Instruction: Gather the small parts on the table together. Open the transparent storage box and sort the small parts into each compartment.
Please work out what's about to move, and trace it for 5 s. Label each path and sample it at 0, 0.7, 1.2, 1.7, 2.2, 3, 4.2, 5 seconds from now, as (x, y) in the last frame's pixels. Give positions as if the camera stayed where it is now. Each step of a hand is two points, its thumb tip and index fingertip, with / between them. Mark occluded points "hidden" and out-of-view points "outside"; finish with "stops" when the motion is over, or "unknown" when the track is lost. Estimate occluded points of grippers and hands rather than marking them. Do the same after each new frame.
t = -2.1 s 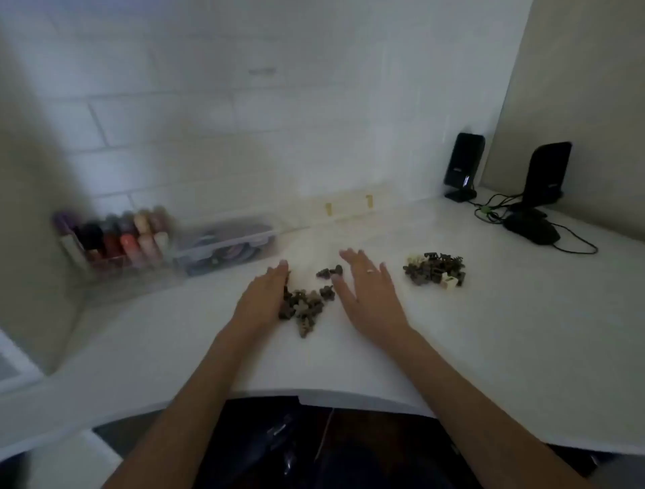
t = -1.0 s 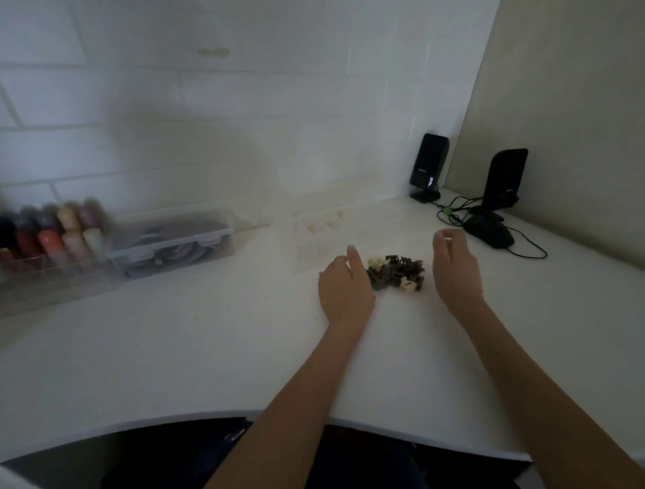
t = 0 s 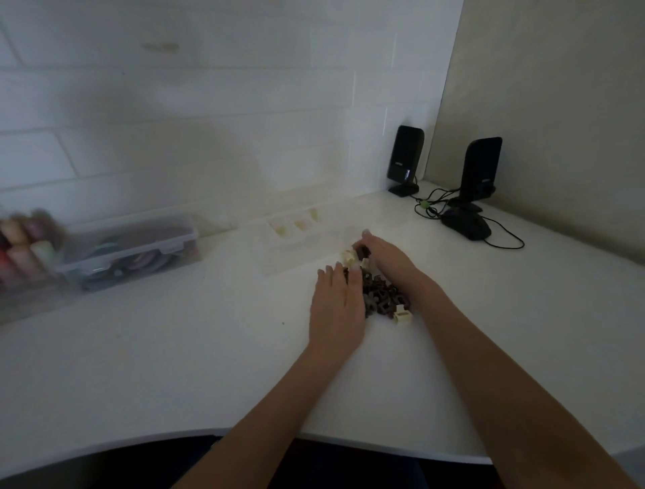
clear compartment box with yellow handle: (305, 237) (305, 237) (305, 237) (305, 237) (283, 228) (289, 229) (311, 233) (316, 229)
pile of brown and cream mini clips: (381, 294) (371, 299) (353, 302) (305, 284) stops
cream mini clip: hidden hidden hidden hidden hidden hidden (312, 248) (270, 270)
left hand: (346, 282)/(345, 268) (317, 260)/(331, 255) (356, 256)/(356, 255) (248, 240)/(239, 252) (251, 222)/(242, 217) (237, 218)/(242, 218) (261, 246)/(267, 227) (268, 237)/(276, 230)
right hand: (361, 226)/(348, 253) (340, 242)/(326, 273) (367, 269)/(358, 264) (335, 242)/(318, 221) (324, 237)/(311, 239) (339, 272)/(333, 274) (310, 252)/(312, 235) (283, 270)/(279, 257)

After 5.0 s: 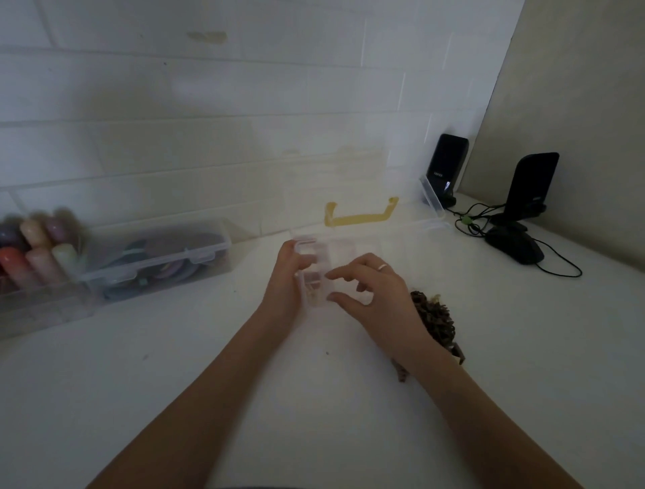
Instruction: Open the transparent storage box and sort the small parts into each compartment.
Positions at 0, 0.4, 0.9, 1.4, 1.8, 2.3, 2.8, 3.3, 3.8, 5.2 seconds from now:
clear compartment box with yellow handle: (365, 247) (348, 250) (349, 249) (354, 252) (356, 252) (350, 253) (349, 253) (350, 254) (359, 252) (350, 257)
cream mini clip: (313, 291) (295, 288) (298, 289) (296, 292) (295, 291) (293, 291) (291, 292) (295, 293) (306, 297) (290, 302)
taupe butterfly mini clip: (369, 311) (368, 312) (357, 287) (340, 292) (323, 291) (318, 290) (318, 290) (321, 291) (332, 294) (318, 300)
taupe flower mini clip: hidden hidden hidden hidden hidden hidden (357, 338) (357, 338) (357, 338) (358, 279)
dark mini claw clip: hidden hidden hidden hidden hidden hidden (386, 329) (375, 292) (361, 287) (344, 294)
left hand: (316, 255)/(319, 245) (292, 250)/(300, 240) (295, 248)/(303, 242) (297, 246)/(306, 247) (294, 247)/(307, 249) (291, 243)/(304, 250) (283, 247)/(298, 248) (286, 247)/(301, 249) (304, 248)/(311, 244) (285, 238)/(298, 247)
right hand: (329, 293)/(326, 278) (362, 304)/(355, 288) (363, 285)/(362, 284) (345, 295)/(350, 295) (342, 289)/(338, 282) (382, 312)/(370, 296) (373, 317)/(377, 317) (369, 295)/(368, 291) (366, 285)/(362, 277) (355, 282)/(365, 285)

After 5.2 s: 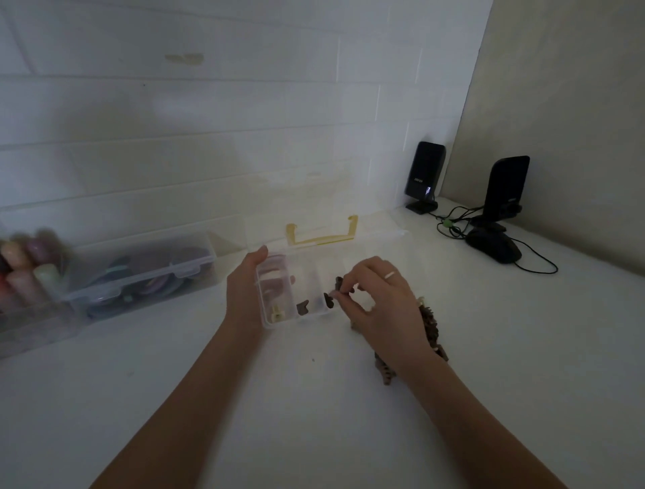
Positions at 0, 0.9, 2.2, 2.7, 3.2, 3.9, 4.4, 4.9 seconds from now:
clear compartment box with yellow handle: (331, 264) (324, 265) (329, 260) (321, 266) (312, 260) (320, 265) (328, 267) (341, 265)
pile of brown and cream mini clips: (425, 333) (425, 333) (425, 333) (425, 333) (405, 347) (387, 357) stops
cream mini clip: (276, 312) (269, 306) (276, 314) (266, 309) (263, 306) (270, 308) (273, 310) (285, 315)
taupe butterfly mini clip: (302, 308) (295, 302) (304, 310) (292, 304) (290, 299) (298, 303) (299, 305) (312, 311)
taupe flower mini clip: (340, 285) (323, 294) (333, 303) (322, 297) (317, 289) (325, 293) (328, 298) (341, 306)
tan flower mini clip: hidden (353, 314) (332, 269) (315, 282) (311, 276) (320, 279) (322, 282) (337, 290)
dark brown square mini clip: hidden hidden hidden hidden hidden (368, 319) (368, 279) (346, 273)
left hand: (268, 249)/(282, 257) (262, 243)/(275, 250) (276, 283)/(286, 257) (262, 280)/(274, 254) (257, 275)/(270, 253) (267, 276)/(274, 256) (270, 281)/(280, 255) (284, 288)/(295, 259)
right hand: (337, 288)/(346, 291) (349, 314)/(340, 301) (334, 276)/(337, 270) (378, 295)/(376, 296) (393, 292)/(384, 290) (373, 319)/(359, 303) (376, 279)/(365, 267) (350, 288)/(343, 280)

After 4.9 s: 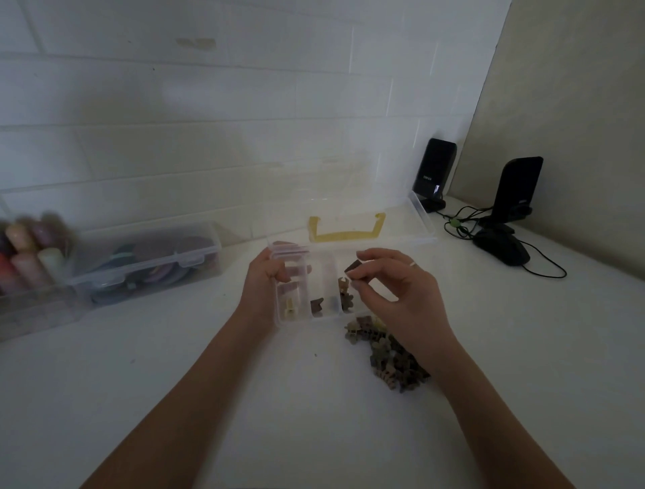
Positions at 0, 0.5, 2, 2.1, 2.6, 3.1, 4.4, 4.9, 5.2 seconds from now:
clear compartment box with yellow handle: (348, 260) (348, 265) (342, 267) (343, 267) (345, 268) (349, 262) (346, 257) (335, 250) (337, 263)
cream mini clip: (289, 309) (283, 307) (281, 305) (281, 304) (283, 304) hidden (285, 281) (285, 309) (283, 304)
dark brown square mini clip: (354, 269) (385, 275) (403, 268) (403, 267) (363, 299) (366, 304) hidden hidden (358, 292)
left hand: (289, 281)/(301, 252) (280, 279)/(295, 252) (281, 273)/(294, 251) (280, 272)/(294, 250) (278, 274)/(293, 252) (284, 278)/(298, 256) (290, 268)/(295, 252) (294, 263)/(303, 253) (284, 259)/(296, 250)
right hand: (356, 284)/(350, 276) (379, 284)/(364, 271) (405, 244)/(390, 222) (403, 244)/(396, 219) (366, 277)/(358, 269) (287, 292)/(287, 285) (292, 278)/(289, 277) (315, 276)/(319, 271) (380, 310)/(368, 305)

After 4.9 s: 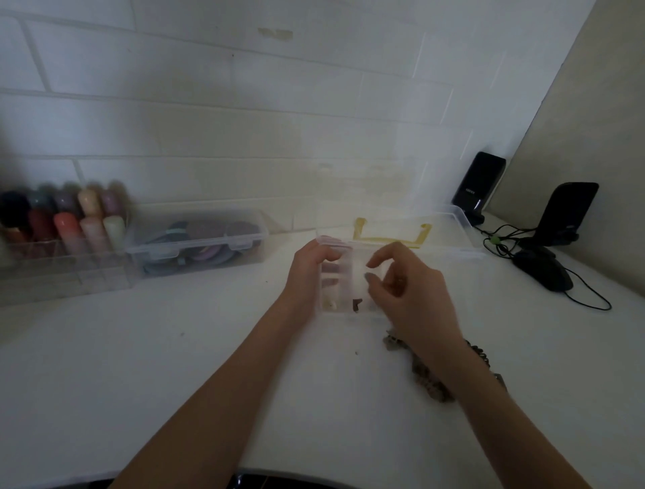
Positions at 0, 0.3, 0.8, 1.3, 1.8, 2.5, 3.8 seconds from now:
clear compartment box with yellow handle: (388, 252) (388, 266) (380, 259) (391, 267) (404, 273) (391, 268) (392, 270)
cream mini clip: (332, 303) (329, 299) (320, 296) (332, 302) (344, 308) (331, 301) (339, 309)
taupe butterfly mini clip: (357, 305) (354, 299) (344, 294) (354, 303) (368, 310) (354, 301) (362, 308)
taupe flower mini clip: hidden (384, 296) (373, 291) (385, 302) (399, 312) (386, 299) (392, 308)
dark brown square mini clip: hidden (406, 296) (396, 290) (410, 303) (426, 313) (410, 300) hidden
beige mini claw clip: hidden hidden (400, 321) (431, 288) (402, 295) (384, 279) hidden
olive flower mini clip: (399, 340) (399, 340) (399, 340) (399, 340) (399, 340) (395, 343) (396, 282)
left hand: (346, 260)/(355, 252) (335, 255)/(348, 247) (320, 257)/(330, 243) (330, 267)/(340, 248) (344, 274)/(355, 254) (331, 266)/(342, 248) (338, 270)/(353, 253)
right hand: (367, 276)/(373, 271) (425, 318)/(414, 311) (400, 317)/(391, 314) (426, 292)/(427, 288) (416, 305)/(400, 302) (383, 337)/(370, 311) (395, 290)/(392, 292)

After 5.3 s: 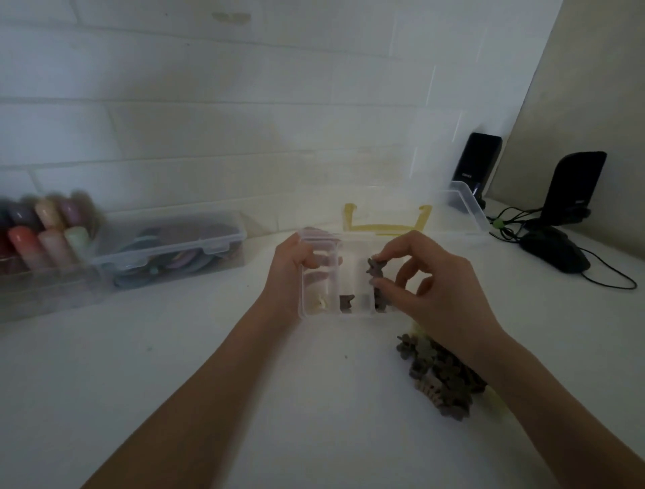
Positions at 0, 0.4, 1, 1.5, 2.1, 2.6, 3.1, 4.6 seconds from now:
clear compartment box with yellow handle: (381, 254) (389, 249) (387, 255) (386, 259) (388, 262) (387, 261) (388, 259) (390, 265)
taupe star mini clip: (375, 267) (351, 296) (347, 279) (350, 302) (350, 302) (350, 302) (351, 302) (355, 307)
gray flower mini clip: (406, 346) (406, 346) (406, 346) (406, 346) (408, 349) (416, 287) (383, 277) (387, 295)
olive flower mini clip: hidden hidden hidden hidden hidden (419, 349) (419, 349) (388, 281)
right hand: (372, 280)/(380, 262) (354, 299)/(355, 298) (369, 307)/(352, 289) (444, 297)/(427, 312) (398, 338)/(374, 322) (405, 298)/(423, 291) (392, 284)/(390, 291) (398, 280)/(399, 279)

